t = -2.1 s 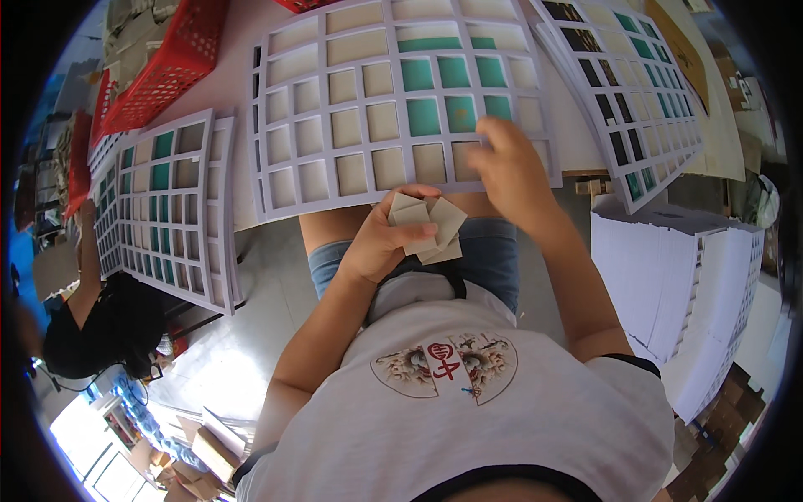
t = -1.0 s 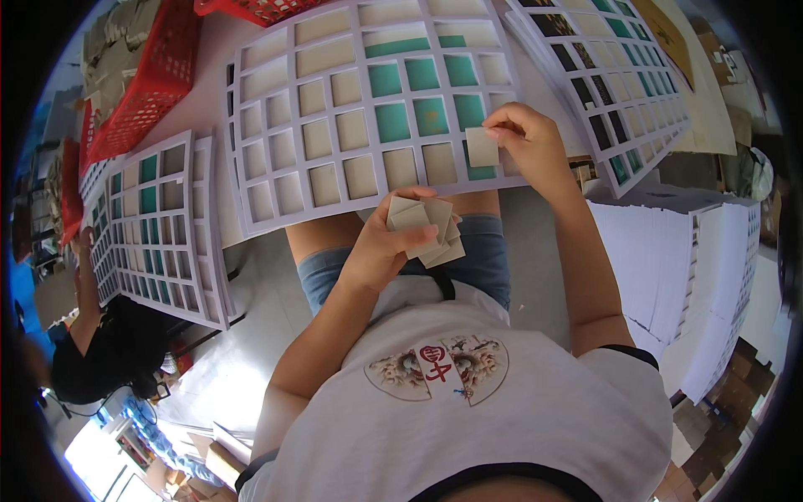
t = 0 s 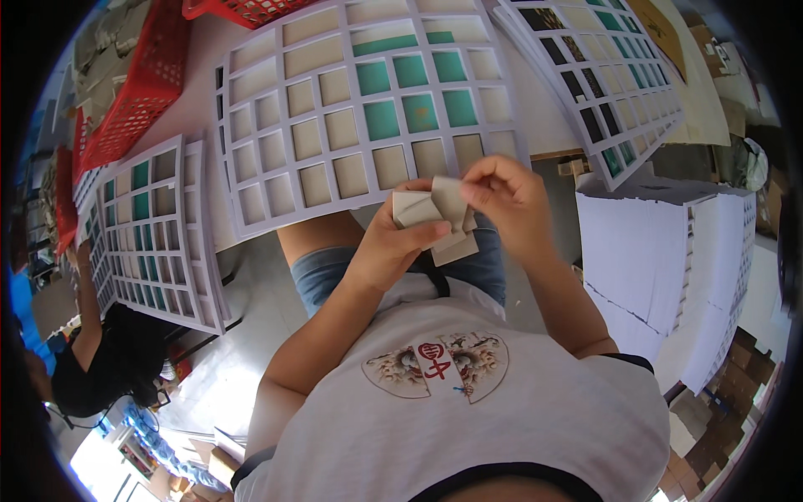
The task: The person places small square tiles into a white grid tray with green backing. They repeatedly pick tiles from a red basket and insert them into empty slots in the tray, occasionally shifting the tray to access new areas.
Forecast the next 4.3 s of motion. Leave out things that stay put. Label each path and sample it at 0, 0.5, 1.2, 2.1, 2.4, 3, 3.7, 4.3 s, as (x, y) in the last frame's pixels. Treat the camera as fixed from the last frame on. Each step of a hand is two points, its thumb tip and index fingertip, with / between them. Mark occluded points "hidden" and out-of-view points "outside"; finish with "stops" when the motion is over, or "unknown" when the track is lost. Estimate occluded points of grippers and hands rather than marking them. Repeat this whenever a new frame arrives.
stack of beige square tiles: (433, 223) (434, 220) (346, 254) (215, 345) (210, 343) (224, 335) (300, 266) (345, 270)
white grid tray with green and brown backing: (142, 233) (142, 233) (142, 233) (142, 233) (142, 233) (150, 229) (371, 102) (371, 102)
beige square tile: (449, 200) (511, 147) (494, 143) (494, 143) (494, 143) (494, 143) hidden hidden
left hand: (441, 227)/(436, 184) (443, 220)/(440, 191) (345, 255)/(337, 223) (199, 348)/(203, 323) (195, 346)/(203, 320) (208, 341)/(210, 316) (275, 268)/(279, 216) (343, 266)/(344, 228)
right hand: (470, 185)/(473, 180) (519, 136)/(520, 128) (495, 181)/(509, 145) (512, 171)/(504, 149) (260, 234)/(261, 214) (169, 215)/(180, 193) (421, 145)/(408, 127) (347, 169)/(339, 161)

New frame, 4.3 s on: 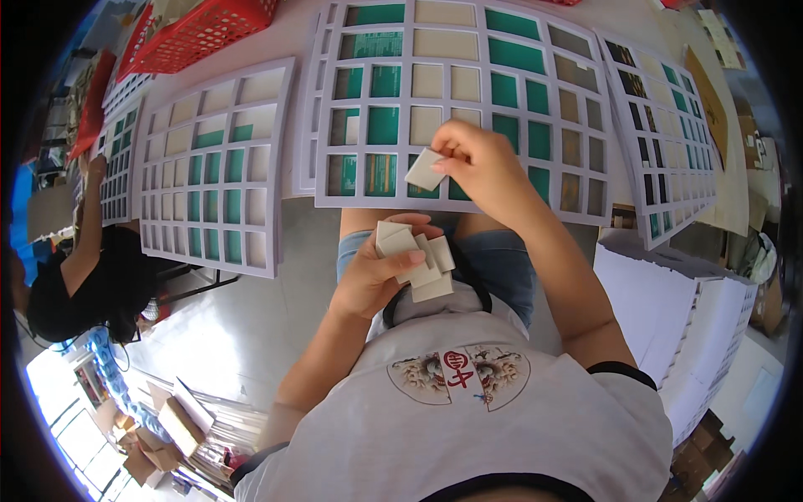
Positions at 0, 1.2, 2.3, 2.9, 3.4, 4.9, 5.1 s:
stack of beige square tiles: (415, 257) (430, 248) (446, 236) (449, 229) (470, 237) (504, 247) (506, 242)
beige square tile: hidden hidden hidden hidden (498, 237) (540, 187) (540, 187)
beige square tile: hidden hidden hidden hidden hidden (580, 180) (569, 194)
left hand: (419, 253)/(422, 216) (438, 239)/(437, 214) (459, 236)/(458, 210) (459, 230)/(460, 195) (475, 232)/(481, 204) (509, 239)/(518, 224) (511, 236)/(518, 223)
right hand: (446, 159)/(442, 149) (478, 154)/(471, 145) (513, 167)/(509, 150) (505, 204)/(507, 178) (510, 232)/(509, 215) (584, 171)/(585, 165) (569, 182)/(568, 172)

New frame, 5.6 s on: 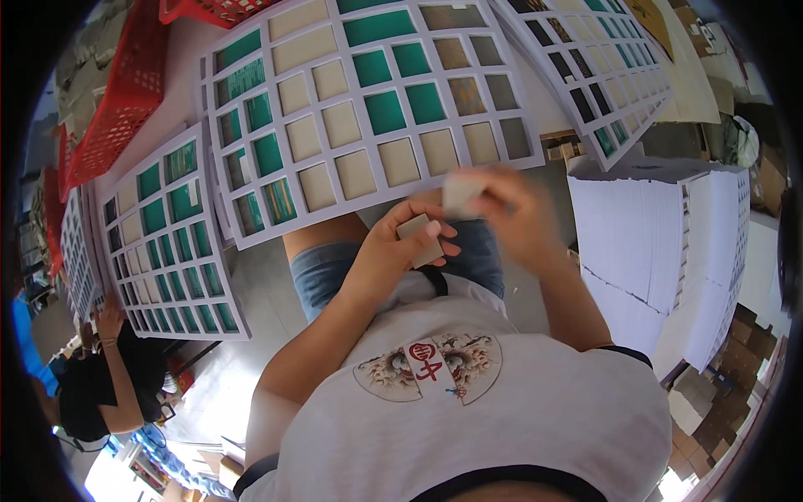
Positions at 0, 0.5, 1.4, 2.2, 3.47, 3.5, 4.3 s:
stack of beige square tiles: (420, 238) (298, 326) (252, 356) (169, 24) (304, 149) (316, 163) (343, 264)
white grid tray with black and green backing: (166, 245) (166, 245) (182, 244) (367, 100) stops
beige square tile: (463, 196) (515, 137) (501, 152) hidden hidden hidden hidden
left hand: (435, 226)/(441, 210) (289, 312)/(294, 297) (235, 357)/(240, 341) (174, 8)/outside (317, 127)/(316, 89) (325, 145)/(322, 99) (361, 272)/(361, 238)
right hand: (478, 199)/(466, 170) (528, 134)/(522, 115) (394, 229)/(388, 164) outside (329, 160)/(282, 117) (330, 162)/(291, 128) (333, 186)/(324, 166)

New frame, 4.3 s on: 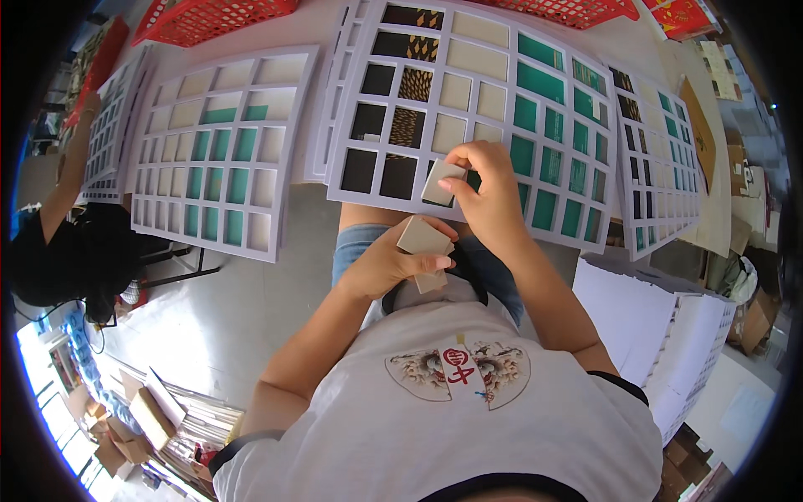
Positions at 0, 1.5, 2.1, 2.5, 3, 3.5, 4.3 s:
stack of beige square tiles: (425, 248) (461, 252) (476, 269) (484, 265) (490, 273) (499, 268) (506, 278)
beige square tile: hidden hidden hidden hidden (502, 255) (551, 200) (549, 202)
left hand: (447, 261)/(446, 234) (481, 266)/(479, 240) (498, 277)/(497, 256) (490, 278)/(503, 245) (498, 281)/(505, 254) (516, 272)/(517, 252) (514, 288)/(518, 259)
right hand: (449, 179)/(454, 159) (488, 214)/(484, 193) (532, 188)/(534, 173) (528, 193)/(528, 181) (515, 248)/(517, 229) (556, 196)/(557, 185) (555, 248)/(559, 236)

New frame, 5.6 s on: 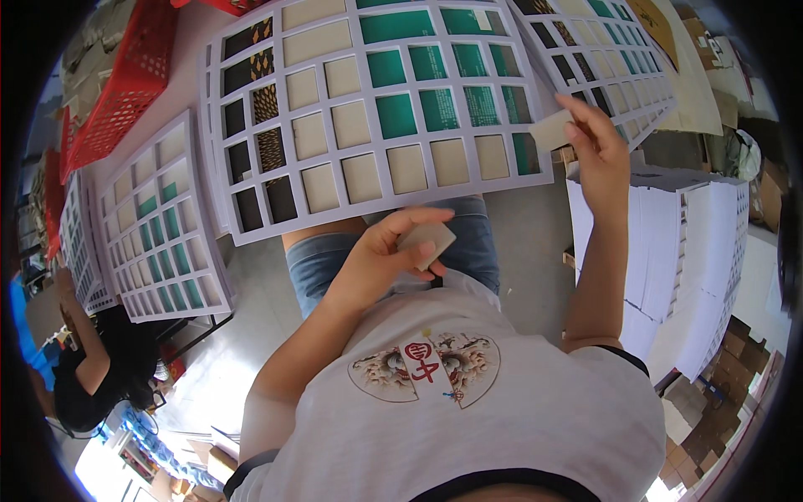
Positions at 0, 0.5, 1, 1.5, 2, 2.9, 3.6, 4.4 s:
stack of beige square tiles: (427, 242) (430, 235) (438, 225) (190, 330) (208, 316) (199, 337) (309, 252) (329, 237)
white grid tray with white and green backing: (82, 241) (82, 241) (82, 241) (112, 240) (148, 240) (142, 235) (382, 70) (367, 75)
beige square tile: (552, 131) (524, 160) (508, 137) (508, 137) (508, 137) (508, 137) hidden hidden
left hand: (435, 255)/(441, 221) (434, 249)/(441, 217) (435, 239)/(444, 214) (193, 329)/(191, 323) (195, 319)/(200, 302) (193, 344)/(196, 328) (303, 253)/(315, 228) (313, 232)/(329, 194)
right hand: (559, 133)/(558, 111) (530, 150)/(521, 136) (529, 176)/(520, 132) (361, 174)/(337, 134) (215, 259)/(218, 216) (177, 269)/(173, 237) (544, 85)/(542, 63) (344, 222)/(322, 207)

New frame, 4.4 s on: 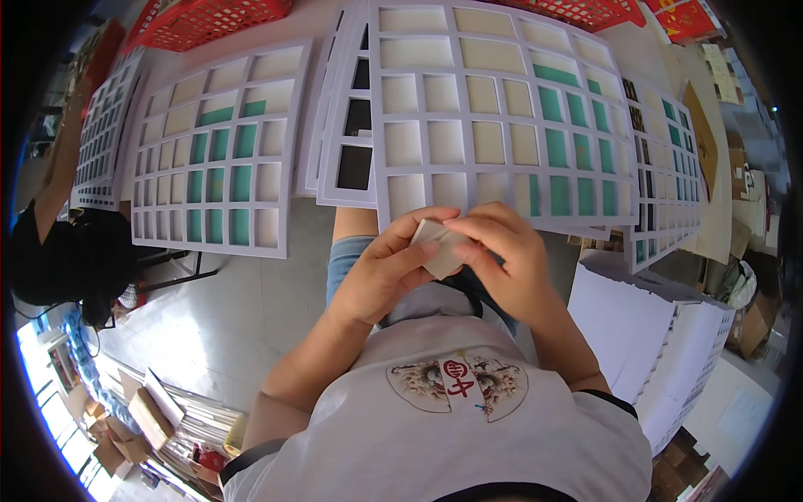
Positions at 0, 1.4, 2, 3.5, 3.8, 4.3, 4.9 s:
stack of beige square tiles: (438, 248) (451, 228) (456, 222) hidden hidden hidden hidden
beige square tile: (437, 242) (461, 179) stops
beige square tile: hidden (515, 199) (504, 197) (486, 185) stops
left hand: (430, 239)/(448, 209) (457, 228)/(463, 210) (460, 216)/(463, 211) outside outside outside outside
right hand: (464, 242)/(455, 221) (519, 201)/(519, 178) (513, 208)/(513, 191) (509, 239)/(522, 202) (510, 239)/(522, 204) (508, 242)/(519, 205) (527, 220)/(547, 179)

